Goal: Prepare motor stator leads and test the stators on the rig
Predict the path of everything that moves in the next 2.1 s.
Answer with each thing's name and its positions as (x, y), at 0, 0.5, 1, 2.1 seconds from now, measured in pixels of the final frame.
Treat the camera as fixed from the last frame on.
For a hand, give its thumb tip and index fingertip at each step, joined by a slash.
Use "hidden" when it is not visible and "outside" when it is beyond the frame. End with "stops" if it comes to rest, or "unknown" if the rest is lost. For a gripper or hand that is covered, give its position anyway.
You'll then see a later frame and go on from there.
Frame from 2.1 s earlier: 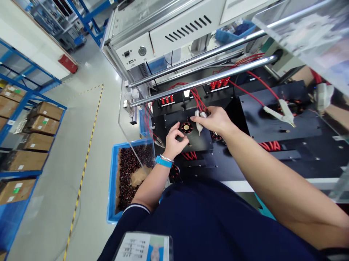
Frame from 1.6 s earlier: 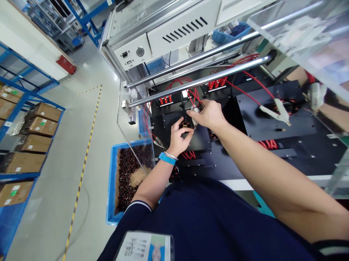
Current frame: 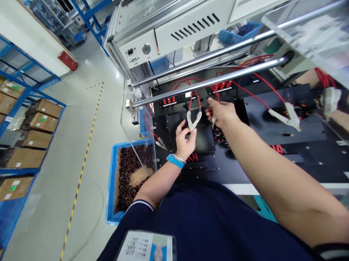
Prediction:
white test clip on red leads: (214, 120) (204, 119) (203, 124) (203, 124)
white test clip on red leads: (161, 143) (161, 143) (161, 143) (178, 134)
left hand: (195, 130)/(194, 133) (195, 130)/(194, 133) (169, 143)/(159, 138) (178, 124)/(173, 127)

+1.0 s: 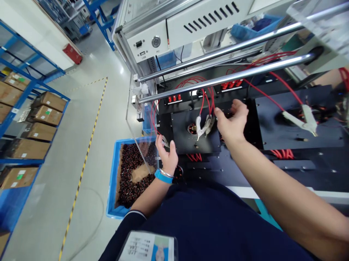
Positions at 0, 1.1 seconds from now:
white test clip on red leads: (165, 141) (183, 133)
left hand: (173, 142)/(163, 136) (184, 122)/(178, 125)

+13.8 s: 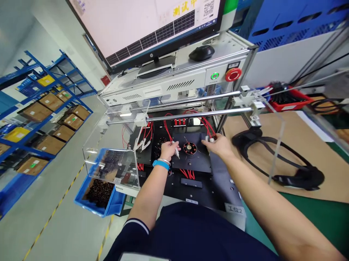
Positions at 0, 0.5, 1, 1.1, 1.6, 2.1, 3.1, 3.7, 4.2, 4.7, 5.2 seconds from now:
copper-wound motor stator: (189, 148) (189, 147) (203, 184) (201, 187) (202, 196) (201, 198) (197, 203) (191, 202) (196, 204) (191, 205) (183, 213)
white test clip on red leads: (176, 149) (178, 154) (169, 163) stops
white test clip on red leads: (208, 139) (216, 153) stops
white test clip on red leads: (213, 140) (221, 146) stops
left hand: (182, 141)/(178, 144) (184, 145)/(178, 145) (202, 176)/(203, 171) (203, 179)/(206, 175) (204, 188)/(209, 181) (204, 191)/(208, 182) (199, 196)/(202, 195) (193, 198)/(200, 198) (199, 198)/(203, 197) (195, 201)/(201, 201) (188, 208)/(195, 212)
right hand: (203, 141)/(210, 139) (188, 151)/(189, 144) (198, 194)/(195, 170) (205, 208)/(197, 175) (208, 210)/(201, 184) (204, 206)/(200, 186) (191, 179)/(188, 183) (189, 181)/(187, 185) (190, 181)/(189, 186) (187, 183)/(188, 189) (189, 192)/(186, 189)

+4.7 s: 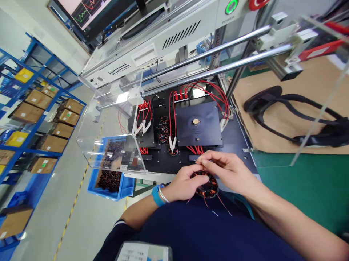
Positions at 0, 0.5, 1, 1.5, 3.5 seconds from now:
clear acrylic sliding guard: (109, 130) (109, 130) (109, 130) hidden (128, 143)
copper-wound motor stator: (206, 184) (197, 193) (218, 216) outside hidden
left hand: (210, 179)/(216, 177) (202, 188)/(210, 190) (226, 217)/(237, 217) outside (94, 165)/(89, 167)
right hand: (199, 161)/(200, 167) (203, 171)/(197, 168) (222, 221)/(222, 201) outside (181, 172)/(183, 170)

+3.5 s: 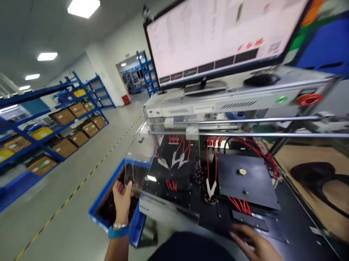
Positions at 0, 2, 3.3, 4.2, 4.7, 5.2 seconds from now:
clear acrylic sliding guard: (161, 170) (171, 154) stops
white test clip on red leads: hidden hidden (269, 171) (256, 168) stops
white test clip on red leads: (300, 179) (300, 179) (300, 179) (300, 179) (300, 179) (293, 183)
left hand: (129, 181)/(118, 182) (259, 189)/(242, 177) (249, 183)/(252, 182) (247, 181)/(248, 181) (258, 187)/(261, 178) (259, 181)/(263, 183)

